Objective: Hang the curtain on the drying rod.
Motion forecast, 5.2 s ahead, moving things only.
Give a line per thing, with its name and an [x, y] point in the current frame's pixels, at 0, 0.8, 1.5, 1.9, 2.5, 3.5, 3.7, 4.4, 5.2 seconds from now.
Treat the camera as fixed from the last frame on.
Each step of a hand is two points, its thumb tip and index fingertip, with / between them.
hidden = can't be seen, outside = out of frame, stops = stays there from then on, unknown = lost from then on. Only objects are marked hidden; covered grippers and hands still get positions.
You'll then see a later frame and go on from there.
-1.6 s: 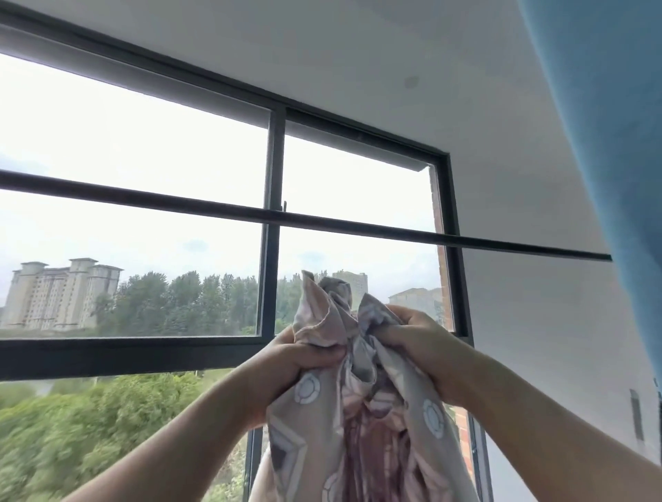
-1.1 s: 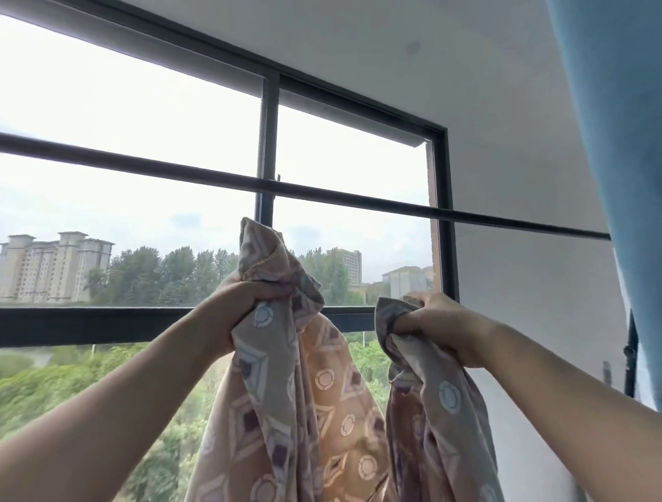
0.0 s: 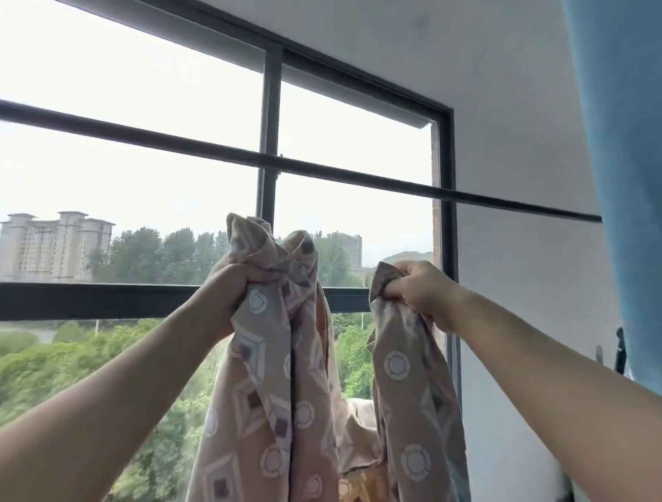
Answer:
beige patterned curtain: [316, 383] [322, 375] [338, 384] [336, 382] [342, 365] [315, 387] [311, 388] [326, 339] [301, 225]
left hand: [278, 281]/[278, 261] [266, 253]/[288, 259] [305, 293]/[307, 267] [269, 251]/[262, 228] [310, 276]/[311, 263] [309, 261]/[301, 254] [324, 242]/[327, 251] [322, 262]/[331, 249] [276, 104]/[253, 124]
right hand: [382, 295]/[372, 290] [364, 340]/[378, 340] [350, 252]/[357, 251] [375, 350]/[382, 323] [366, 236]/[371, 240] [330, 307]/[325, 257] [301, 340]/[325, 275] [318, 288]/[328, 262] unknown

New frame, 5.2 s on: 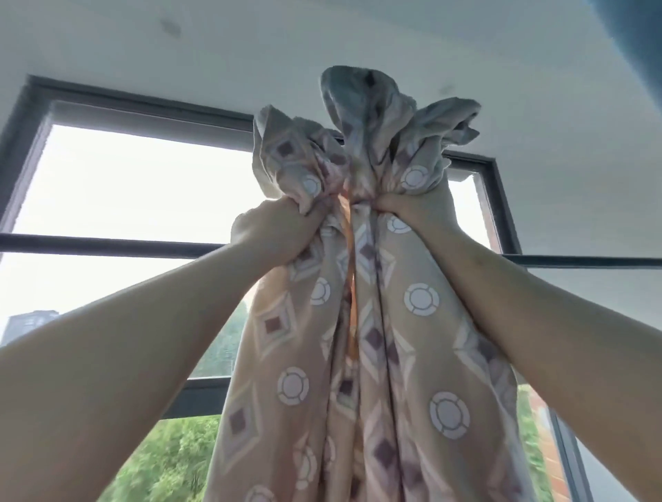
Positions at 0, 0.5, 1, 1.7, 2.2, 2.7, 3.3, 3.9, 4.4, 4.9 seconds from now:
beige patterned curtain: [362, 321] [354, 337] [347, 350] [349, 403] [357, 438] outside outside [337, 429] [329, 334] [322, 364]

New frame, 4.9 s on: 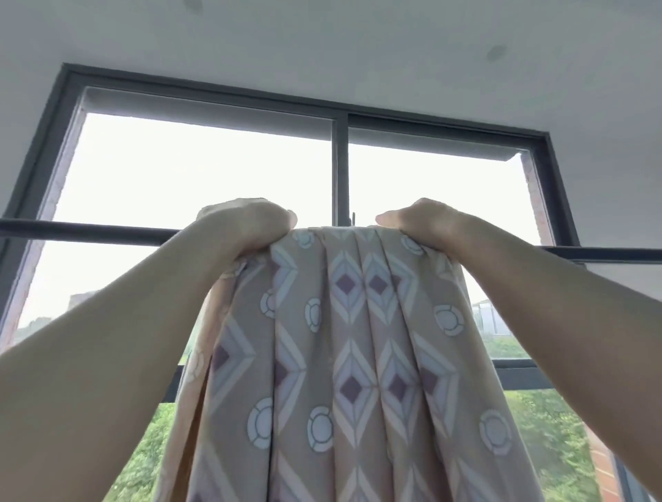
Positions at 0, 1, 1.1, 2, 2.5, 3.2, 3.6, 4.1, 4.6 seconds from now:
beige patterned curtain: [346, 367] outside outside outside [325, 327] [331, 418] [309, 496] [301, 478] [329, 383]
left hand: [285, 213]/[275, 242] outside/[223, 371] outside/[243, 465] [260, 233]/[263, 248] [281, 132]/[239, 126] [280, 225]/[245, 208] [268, 402]/[198, 323] [240, 204]/[243, 208] [257, 198]/[228, 236]
right hand: [374, 218]/[387, 238] outside/[450, 407] outside [407, 314]/[385, 301] [348, 142]/[336, 145] [370, 230]/[386, 215] [348, 458]/[386, 330] [375, 288]/[344, 244] [336, 197]/[357, 229]

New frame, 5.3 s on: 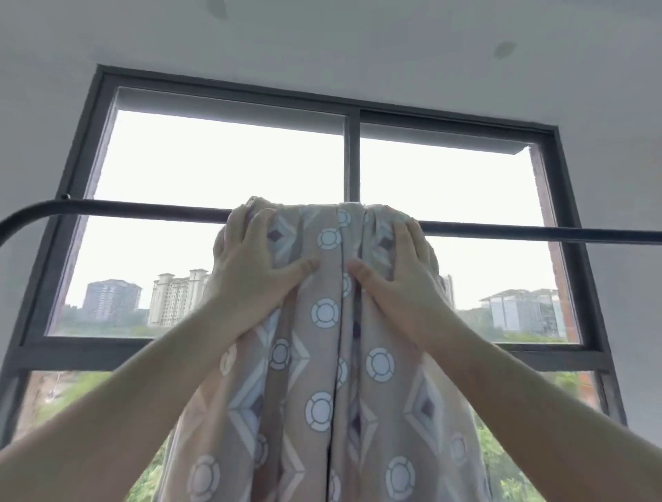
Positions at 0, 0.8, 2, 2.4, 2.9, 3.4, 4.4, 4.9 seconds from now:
beige patterned curtain: [331, 367] [328, 347] [342, 362] [343, 361] [423, 353] [452, 356] [457, 358] [440, 370]
left hand: [328, 251]/[276, 199] [287, 184]/[253, 169] [358, 195]/[340, 199] [353, 193]/[336, 196] [358, 190]/[337, 206] [409, 194]/[378, 201] [405, 200]/[392, 211] [338, 202]/[336, 210]
right hand: [345, 256]/[393, 205] [347, 168]/[362, 184] [418, 256]/[410, 254] [404, 243]/[395, 252] [567, 178]/[552, 176] [642, 214]/outside [542, 204]/[519, 214] [511, 211]/[497, 218]

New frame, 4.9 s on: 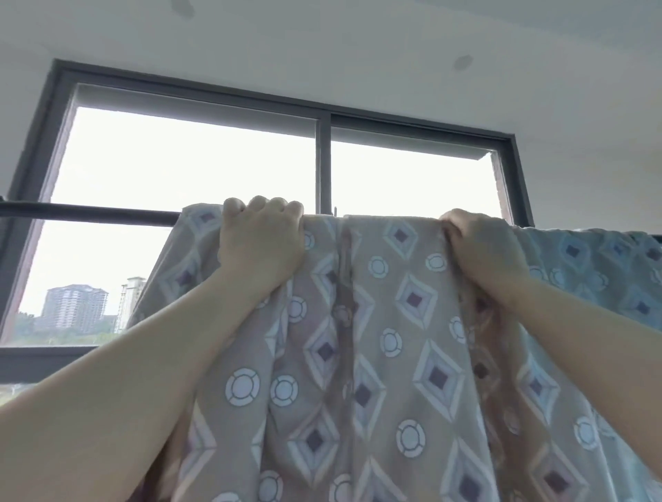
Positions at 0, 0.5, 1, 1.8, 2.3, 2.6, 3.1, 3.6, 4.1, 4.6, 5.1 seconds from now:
beige patterned curtain: [388, 362] [394, 361] [389, 362] [350, 357] [337, 357] [346, 362] [355, 351] [344, 349] [333, 356] [311, 355] [341, 347]
left hand: [292, 209]/[293, 216] [323, 204]/[316, 213] [316, 197]/[314, 208] [231, 201]/[249, 209] [213, 203]/[180, 203] [190, 203]/[179, 208] [289, 211]/[302, 190] [256, 195]/[257, 217] [210, 199]/[203, 212] [155, 203]/[169, 203] [188, 188]/[209, 197]
right hand: [450, 217]/[440, 224] [426, 213]/[412, 219] [366, 208]/[360, 224] [371, 214]/[362, 221] [355, 204]/[354, 219] [426, 219]/[421, 207] [352, 216]/[337, 213] [395, 216]/[404, 236] [333, 207]/[341, 229] [308, 211]/[304, 219] [418, 216]/[416, 204]

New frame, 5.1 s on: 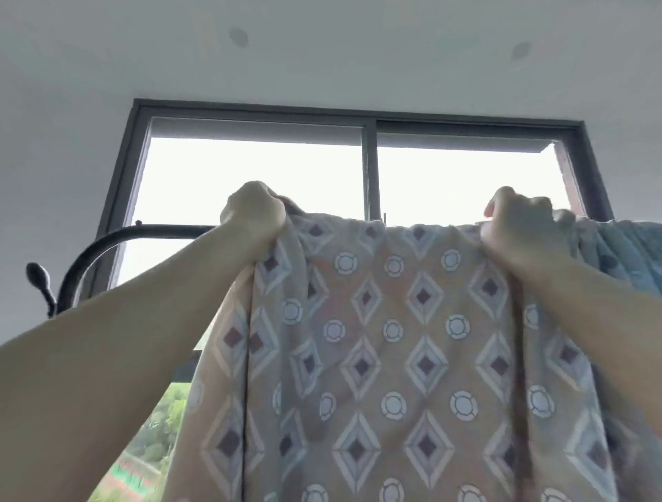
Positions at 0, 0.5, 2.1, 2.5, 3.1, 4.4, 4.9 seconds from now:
beige patterned curtain: [419, 357] [456, 357] [461, 360] [474, 367] [495, 365] [480, 362] [488, 366]
left hand: [264, 203]/[284, 210] [314, 204]/[319, 209] [333, 235]/[332, 248] [331, 233]/[328, 258] [315, 217]/[319, 228] [331, 219]/[347, 235] unknown
right hand: [496, 217]/[491, 205] [468, 209]/[458, 224] [437, 213]/[433, 223] [440, 216]/[436, 225] [482, 216]/[476, 213] [449, 223]/[447, 228] [449, 225]/[439, 223]

